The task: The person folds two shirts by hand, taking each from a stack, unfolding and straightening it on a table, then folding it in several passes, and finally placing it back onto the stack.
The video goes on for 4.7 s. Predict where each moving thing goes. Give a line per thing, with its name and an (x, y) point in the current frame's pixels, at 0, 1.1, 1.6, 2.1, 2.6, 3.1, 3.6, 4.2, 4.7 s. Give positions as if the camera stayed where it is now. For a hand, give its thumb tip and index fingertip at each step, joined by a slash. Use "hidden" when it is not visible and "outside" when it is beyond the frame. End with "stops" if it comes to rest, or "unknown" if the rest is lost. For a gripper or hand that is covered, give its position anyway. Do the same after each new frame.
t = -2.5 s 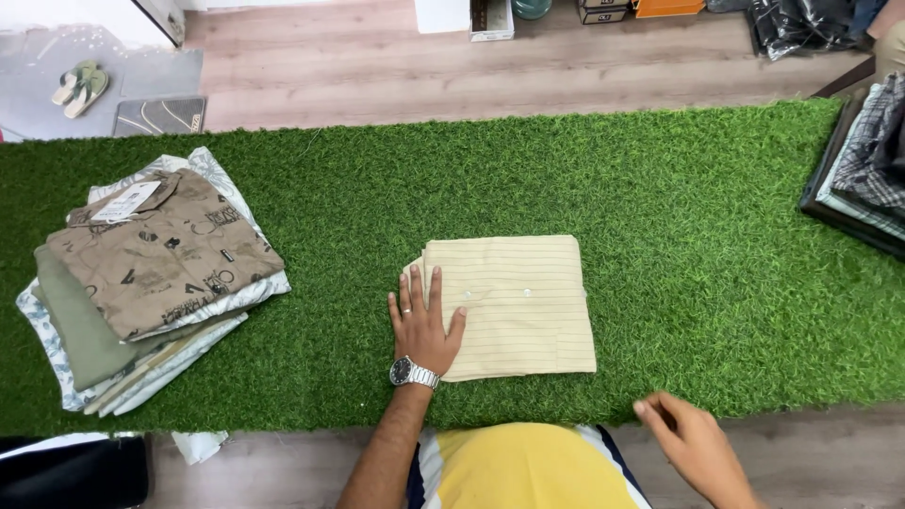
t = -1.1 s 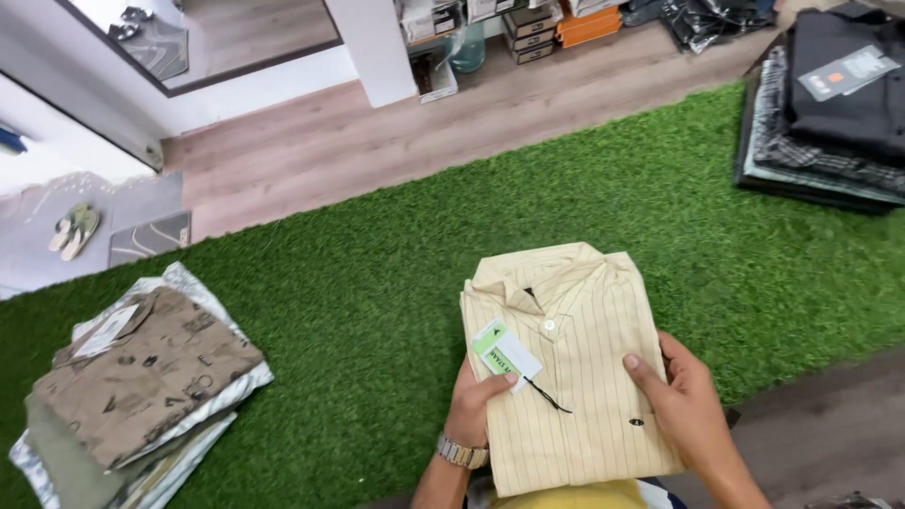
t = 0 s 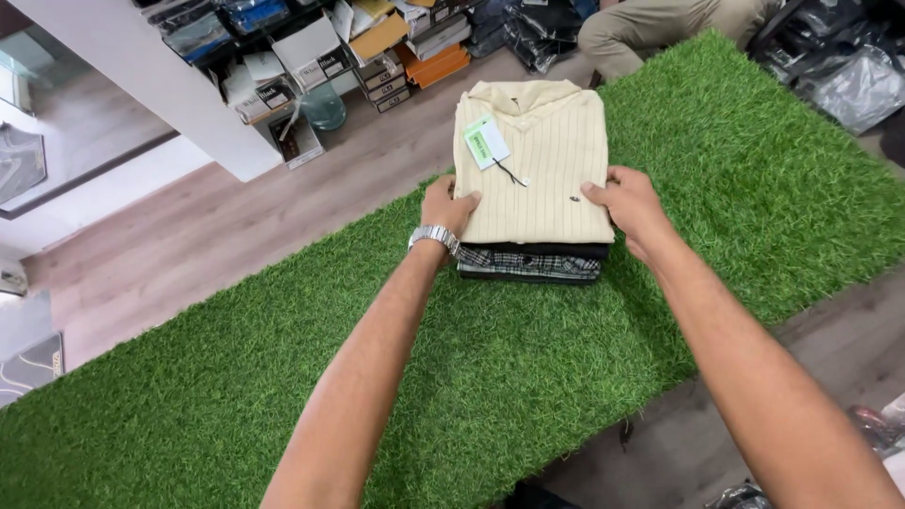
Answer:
cream pinstriped shirt: (532, 164) (462, 159) stops
brown printed shirt: outside outside outside outside outside (60, 503) outside (107, 503) (146, 495)
left hand: (477, 191)/(461, 178) (259, 473)/(283, 462) outside outside outside outside outside outside outside
right hand: (585, 184)/(585, 177) (371, 408)/(372, 408) (244, 487)/(247, 490) outside outside outside/(50, 507) outside/(124, 507) (250, 441)/(255, 439) (176, 478)/(217, 431)

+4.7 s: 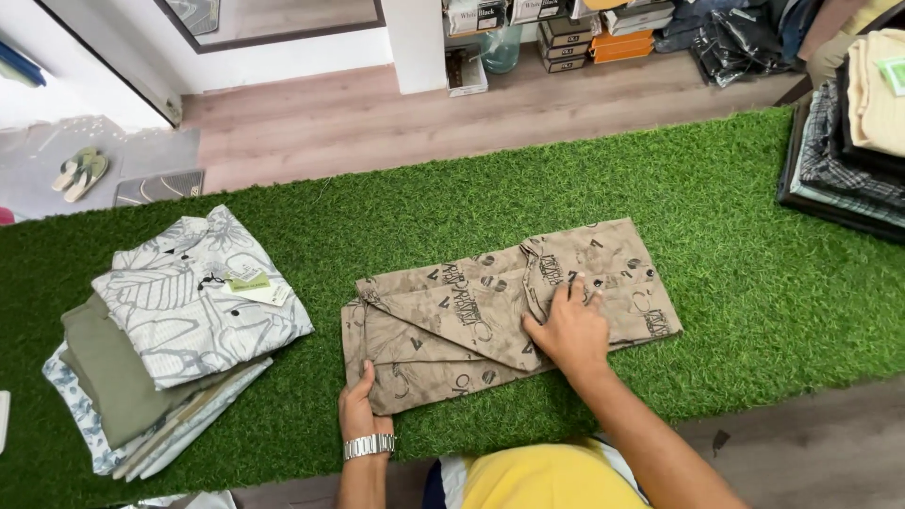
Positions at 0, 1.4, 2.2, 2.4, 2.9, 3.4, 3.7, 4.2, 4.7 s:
brown printed shirt: (509, 314) (539, 309) (528, 276) (524, 277) (539, 290) (528, 314) (538, 316) (533, 308) (533, 285)
left hand: (368, 362)/(372, 350) (455, 257)/(447, 261) (493, 349)/(490, 325) (478, 345)/(485, 335) (406, 472)/(416, 459) outside/(430, 482) (436, 457)/(426, 437) (429, 326)/(398, 294) (425, 335)/(393, 304)
right hand: (530, 310)/(570, 280) (676, 241)/(679, 251) (650, 294)/(658, 244) (655, 298)/(651, 265) (755, 380)/(745, 360) (727, 388)/(731, 333) (706, 351)/(721, 319) (524, 294)/(530, 254) (646, 206)/(674, 177)

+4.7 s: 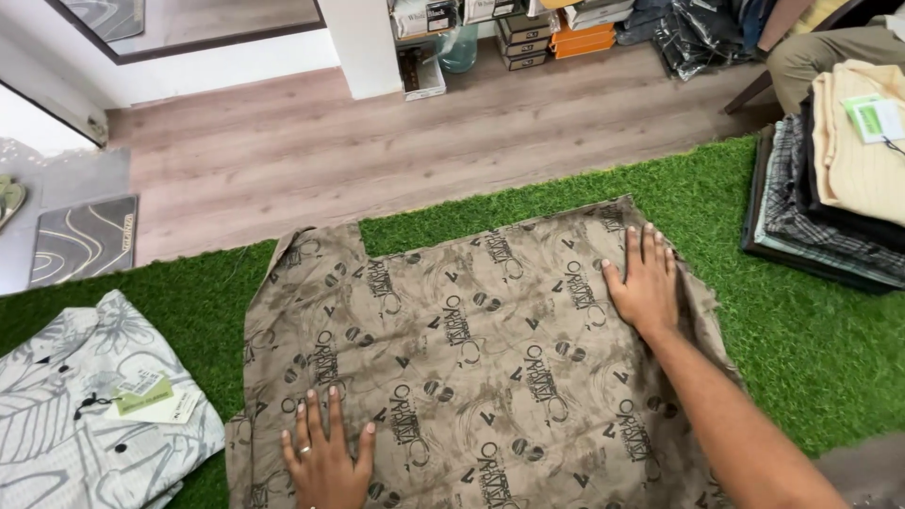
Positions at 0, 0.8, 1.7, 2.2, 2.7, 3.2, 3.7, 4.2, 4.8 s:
cream pinstriped shirt: (863, 141) (863, 141) (863, 141) outside outside (597, 447) (575, 458) (593, 422) (599, 433)
brown printed shirt: (484, 370) (484, 393) (479, 399) (481, 384) stops
left hand: (367, 428)/(329, 393) (367, 423)/(330, 388) (385, 489)/(355, 457) (529, 446)/(501, 410) (535, 442)/(510, 412) (473, 442)/(508, 411) (478, 455)/(510, 432) (406, 460)/(433, 438) (409, 459)/(435, 439)
right hand: (607, 261)/(637, 227) (625, 302)/(647, 266) (722, 387)/(743, 369) (868, 218)/outside outside (663, 386)/(662, 365) (624, 456)/(615, 437) (752, 381)/(742, 373) (636, 410)/(675, 365)

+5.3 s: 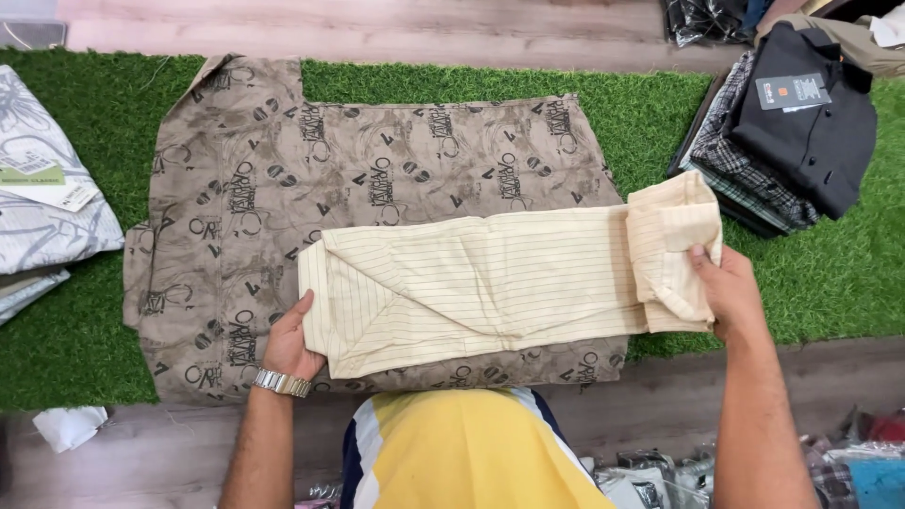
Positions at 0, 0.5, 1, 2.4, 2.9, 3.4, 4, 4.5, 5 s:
cream pinstriped shirt: (506, 283) (485, 284) (480, 285) outside (823, 80) (795, 66) stops
brown printed shirt: (382, 233) (382, 233) (382, 233) (382, 233) (382, 233) (382, 233) (411, 253) (409, 243) (421, 247)
left hand: (308, 291)/(338, 283) (311, 289)/(341, 280) (315, 291)/(348, 282) (438, 277)/(438, 272) (456, 278)/(453, 273) (464, 273)/(460, 273) (405, 320)/(404, 304) (239, 392)/(221, 381) (230, 413)/(239, 408)
right hand: (690, 247)/(680, 247) (640, 250)/(647, 255) (582, 267)/(602, 262) outside (880, 93)/(882, 86) (632, 232)/(648, 212) (595, 261)/(599, 248) (579, 308)/(631, 296) (628, 317)/(629, 327)

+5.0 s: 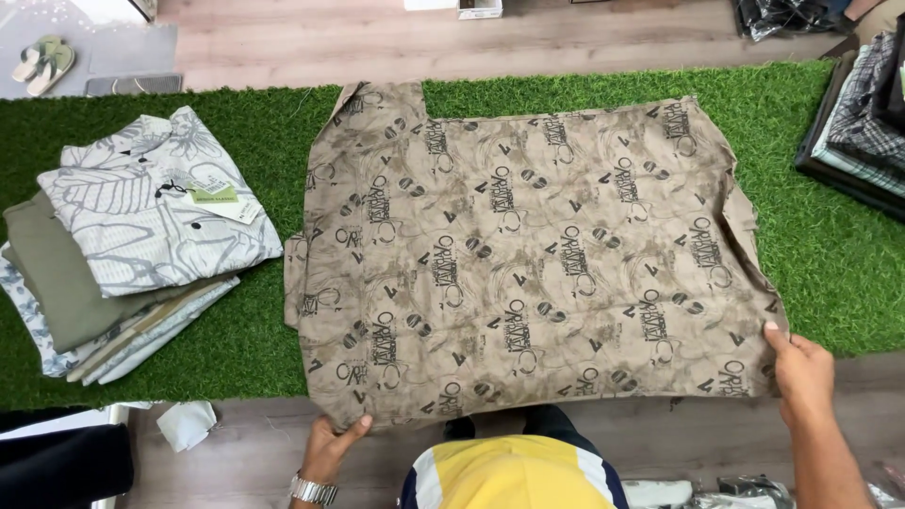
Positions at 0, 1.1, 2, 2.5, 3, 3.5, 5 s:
brown printed shirt: (534, 262) (523, 230) (513, 233) (511, 233) (530, 233) stops
left hand: (364, 420)/(367, 416) (312, 322)/(316, 338) (356, 327)/(358, 328) (360, 286)/(349, 306) (348, 257)/(356, 253) (456, 349)/(427, 302) (457, 332)/(445, 301)
right hand: (763, 330)/(761, 342) (763, 272)/(749, 272) (508, 322)/(509, 309) (680, 240)/(719, 224) (461, 341)/(459, 324) (480, 301)/(467, 303) (482, 293)/(496, 293)

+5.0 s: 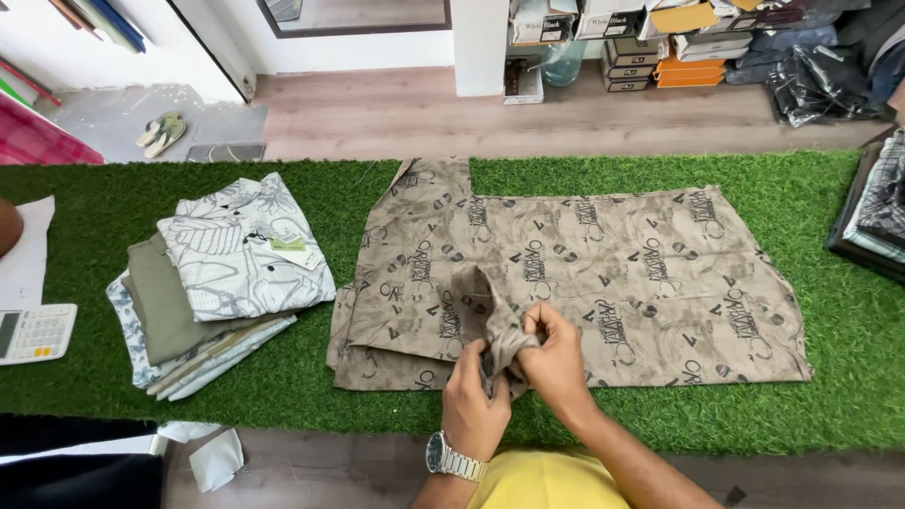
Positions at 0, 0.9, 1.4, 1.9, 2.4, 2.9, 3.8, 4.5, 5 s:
brown printed shirt: (566, 290) (558, 294) (584, 289) (598, 284) (586, 287) (580, 289) (571, 288) (570, 291) (563, 291)
left hand: (492, 374)/(481, 343) (464, 398)/(491, 354) (490, 358)/(488, 344) (451, 340)/(453, 323) (459, 348)/(455, 333) (413, 338)/(417, 321) (456, 332)/(449, 329) (445, 323)/(426, 294) (419, 314)/(413, 313)
right hand: (517, 338)/(530, 339) (523, 417)/(525, 406) (521, 377)/(520, 358) (596, 370)/(609, 365) (581, 393)/(564, 360) (561, 337)/(550, 332) (657, 321)/(658, 311) (718, 331)/(736, 290) (712, 331)/(699, 319)

